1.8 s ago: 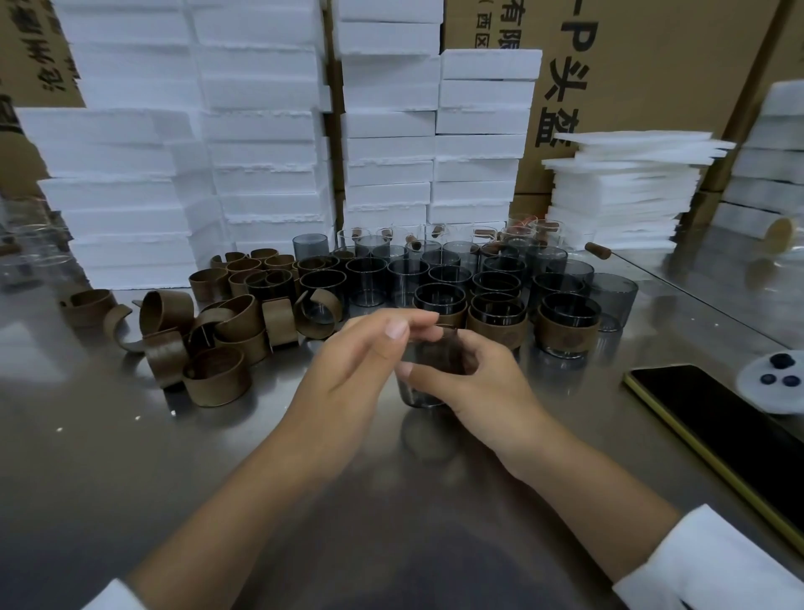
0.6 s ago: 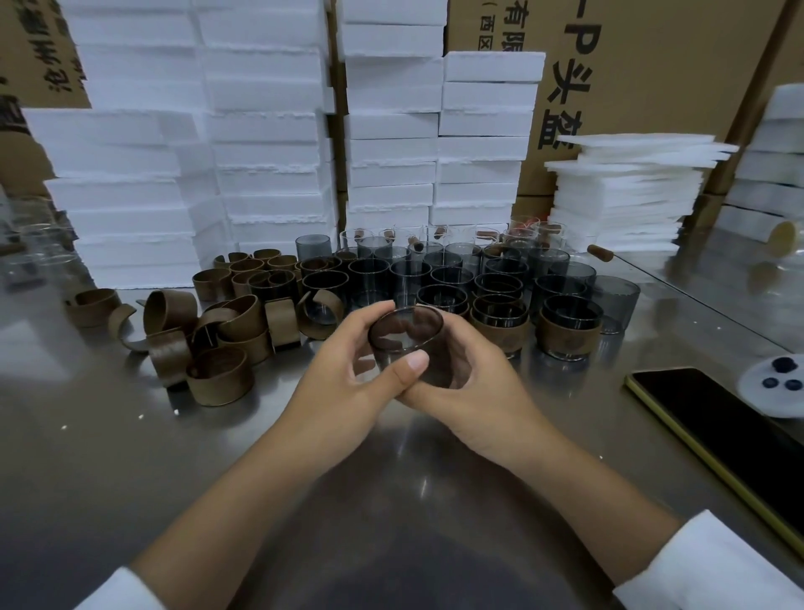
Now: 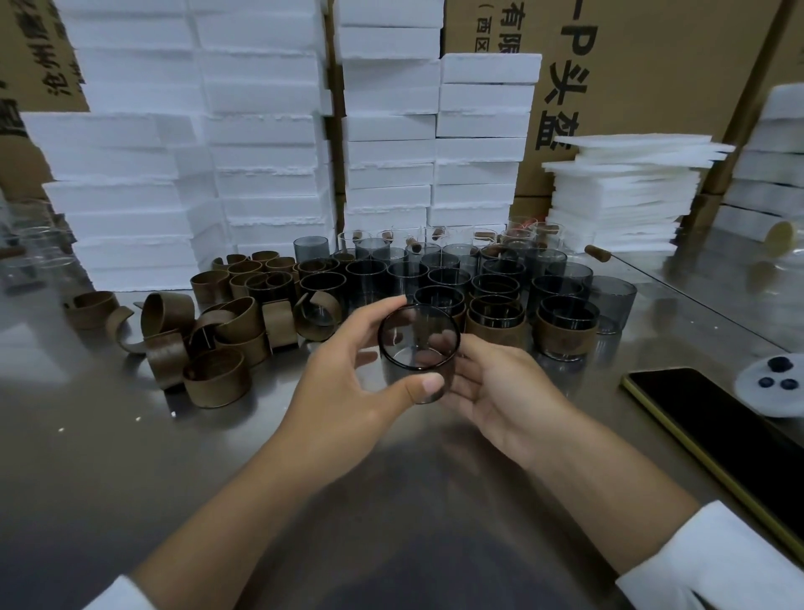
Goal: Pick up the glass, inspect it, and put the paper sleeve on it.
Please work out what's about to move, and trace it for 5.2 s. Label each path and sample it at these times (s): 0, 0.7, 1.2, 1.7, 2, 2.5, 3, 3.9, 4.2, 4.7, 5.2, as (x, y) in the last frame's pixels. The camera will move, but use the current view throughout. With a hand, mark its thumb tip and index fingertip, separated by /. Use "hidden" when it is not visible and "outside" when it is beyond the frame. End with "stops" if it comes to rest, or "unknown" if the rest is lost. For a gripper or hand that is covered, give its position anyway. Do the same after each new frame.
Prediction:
smoky gray glass cup: (418, 352) (418, 344) (415, 348) (422, 355) (428, 352) (421, 353) (421, 355) (410, 345) (415, 337) (417, 332) (416, 338)
left hand: (446, 385)/(416, 300) (437, 379)/(418, 296) (435, 384)/(419, 297) (437, 389)/(420, 303) (449, 384)/(427, 306) (435, 384)/(418, 305) (444, 381)/(418, 306) (407, 339)/(408, 325) (417, 327)/(413, 319) (396, 324)/(394, 305) (419, 336)/(411, 317)
right hand: (441, 337)/(427, 346) (440, 333)/(383, 349) (436, 332)/(385, 379) (441, 343)/(419, 346) (447, 329)/(411, 333) (443, 328)/(377, 381) (437, 339)/(405, 353) (408, 312)/(392, 324) (427, 314)/(403, 314) (443, 314)/(425, 293) (410, 321)/(396, 316)

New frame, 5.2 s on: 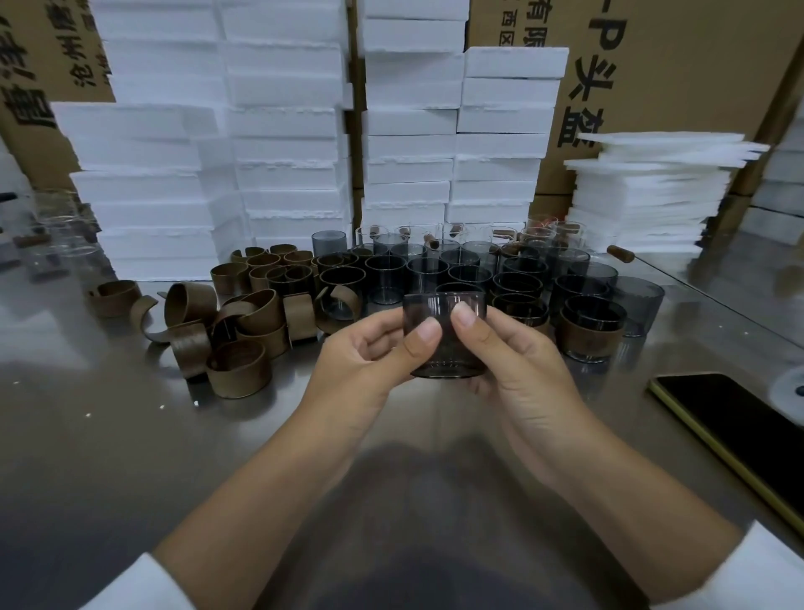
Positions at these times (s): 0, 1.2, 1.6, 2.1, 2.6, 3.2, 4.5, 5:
smoky gray glass cup: (445, 335) (442, 337) (440, 325) (437, 324) (435, 331) (445, 329) (445, 315) (436, 334)
brown paper sleeve: (239, 369) (239, 369) (239, 369) (239, 369) (239, 369) (239, 369) hidden (378, 338)
left hand: (449, 332)/(437, 313) (450, 334)/(426, 317) (417, 319)/(436, 311) (406, 314)/(434, 311) (416, 326)/(443, 324) (464, 362)/(437, 305) (309, 347)/(311, 317) (379, 293)/(383, 296)
right hand: (442, 317)/(423, 312) (450, 326)/(440, 310) (475, 307)/(441, 304) (467, 312)/(416, 325) (454, 320)/(416, 318) (471, 302)/(431, 337) (452, 324)/(438, 329) (429, 342)/(441, 339)

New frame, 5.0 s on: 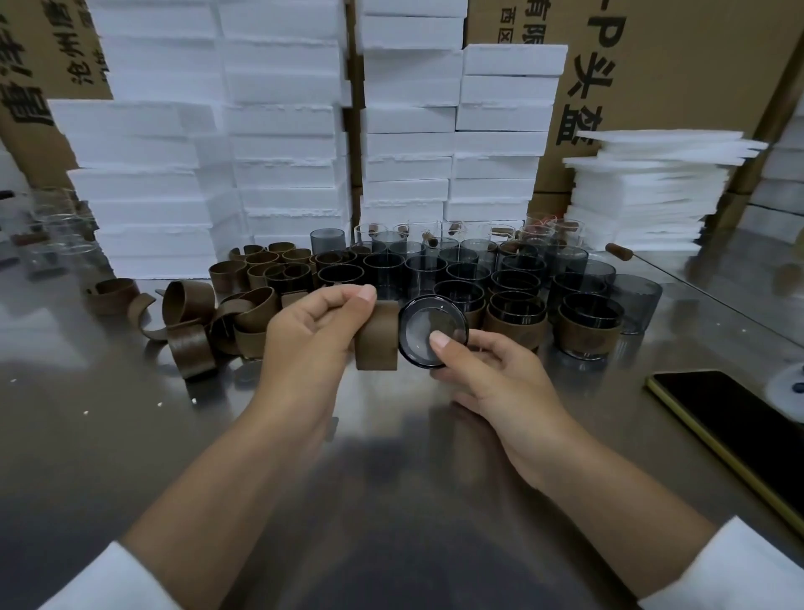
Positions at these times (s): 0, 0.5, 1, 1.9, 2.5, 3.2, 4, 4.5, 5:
smoky gray glass cup: (433, 331) (439, 328) (416, 338) (429, 348) (438, 337) (440, 331) (438, 321) (440, 324) (438, 328)
brown paper sleeve: (374, 335) (407, 328) (384, 316) (421, 328) (437, 322) (440, 327) (438, 322) (437, 327) (436, 331)
left hand: (376, 290)/(380, 294) (403, 301)/(391, 277) (384, 281)/(373, 254) (439, 315)/(429, 293) (433, 316)/(435, 289) (428, 312)/(431, 291) (397, 302)/(441, 305) (401, 316)/(446, 310) (398, 312)/(442, 305)
right hand: (427, 339)/(439, 336) (432, 330)/(446, 335) (419, 330)/(398, 366) (462, 298)/(411, 309) (434, 320)/(426, 295) (447, 310)/(436, 295) (483, 288)/(421, 300) (491, 285)/(408, 311) (466, 296)/(418, 313)

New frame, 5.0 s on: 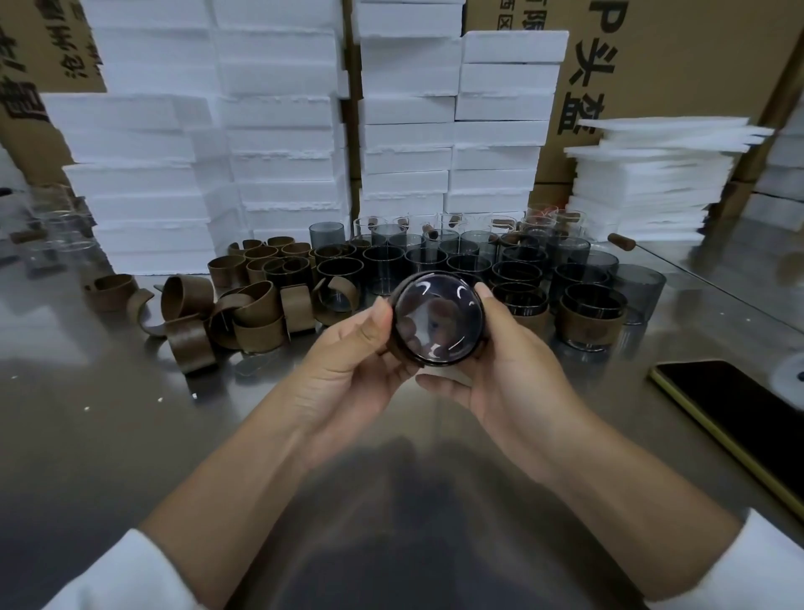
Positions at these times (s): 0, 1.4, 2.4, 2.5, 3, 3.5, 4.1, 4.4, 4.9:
smoky gray glass cup: (438, 319) (533, 348) (516, 314) stops
brown paper sleeve: (436, 322) (532, 360) (523, 324) stops
smoky gray glass cup: (641, 294) (641, 294) (641, 294) (640, 293) (637, 289) (462, 286) (450, 341) (456, 339) (443, 332)
left hand: (396, 303)/(442, 296) (380, 333)/(399, 322) (388, 345)/(408, 337) (385, 346)/(407, 337) (378, 353)/(397, 341) (398, 317)/(409, 292) (398, 315)/(403, 286) (446, 349)/(458, 307) (411, 325)/(428, 279)
right hand: (467, 287)/(418, 305) (497, 330)/(560, 287) (567, 270)/(567, 235) (619, 258)/(605, 229) (630, 301)/(636, 303) (439, 320)/(474, 246) (412, 350)/(440, 318) (412, 348)/(443, 317) (397, 348)/(432, 304)

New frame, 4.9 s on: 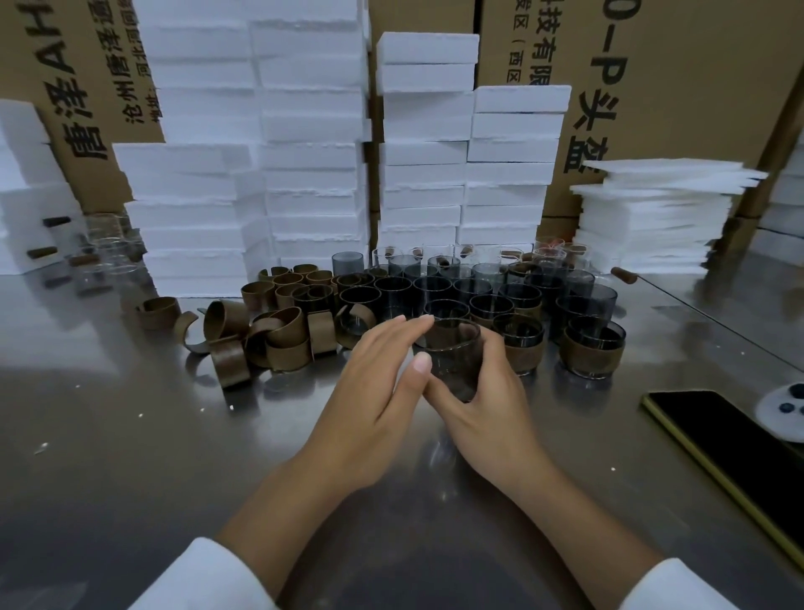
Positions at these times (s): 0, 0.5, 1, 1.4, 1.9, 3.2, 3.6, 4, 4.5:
smoky gray glass cup: (448, 358) (448, 369) (473, 366) (480, 360) (457, 374) (441, 372) (418, 358) (449, 377) (445, 372)
left hand: (422, 351)/(438, 313) (437, 349)/(454, 318) (452, 372)/(477, 350) (434, 362)/(455, 336) (427, 342)/(453, 321) (460, 386)/(444, 343) (440, 367)/(415, 320) (465, 400)/(452, 346) (463, 396)/(446, 325)
right hand: (410, 370)/(441, 334) (402, 397)/(420, 323) (430, 385)/(452, 342) (438, 376)/(470, 330) (417, 402)/(433, 342) (416, 406)/(431, 348) (462, 373)/(454, 346) (472, 358)/(437, 362) (467, 356)/(416, 386)

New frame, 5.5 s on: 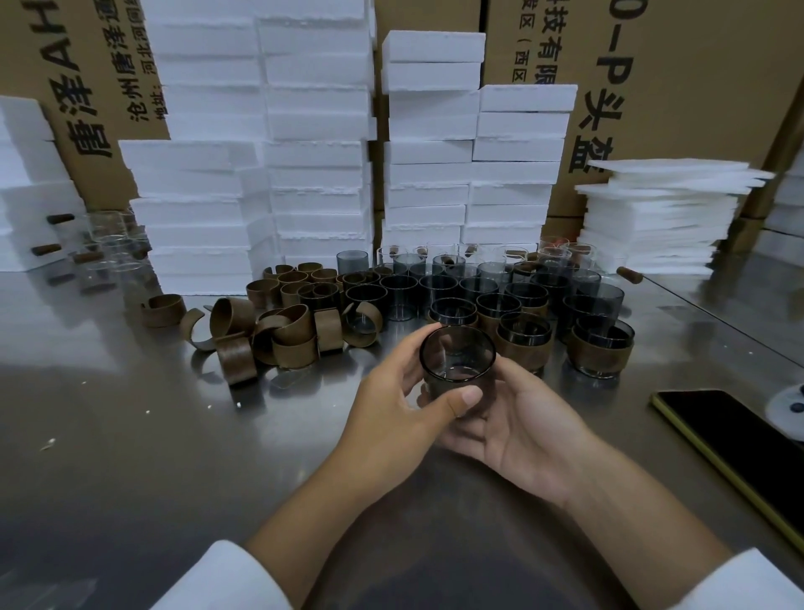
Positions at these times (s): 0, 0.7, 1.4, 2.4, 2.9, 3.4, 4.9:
smoky gray glass cup: (457, 370) (440, 372) (454, 366) (454, 367) (459, 352) (456, 361) (454, 360)
left hand: (472, 397)/(457, 332) (455, 351)/(454, 350) (444, 365)/(457, 355) (451, 368)/(447, 350) (440, 350)/(468, 359) (436, 358)/(441, 355) (459, 355)/(438, 312)
right hand: (479, 354)/(433, 368) (455, 353)/(430, 349) (465, 346)/(430, 353) (455, 358)/(439, 341) (493, 332)/(462, 327) (475, 343)/(448, 349) (476, 343)/(450, 354)

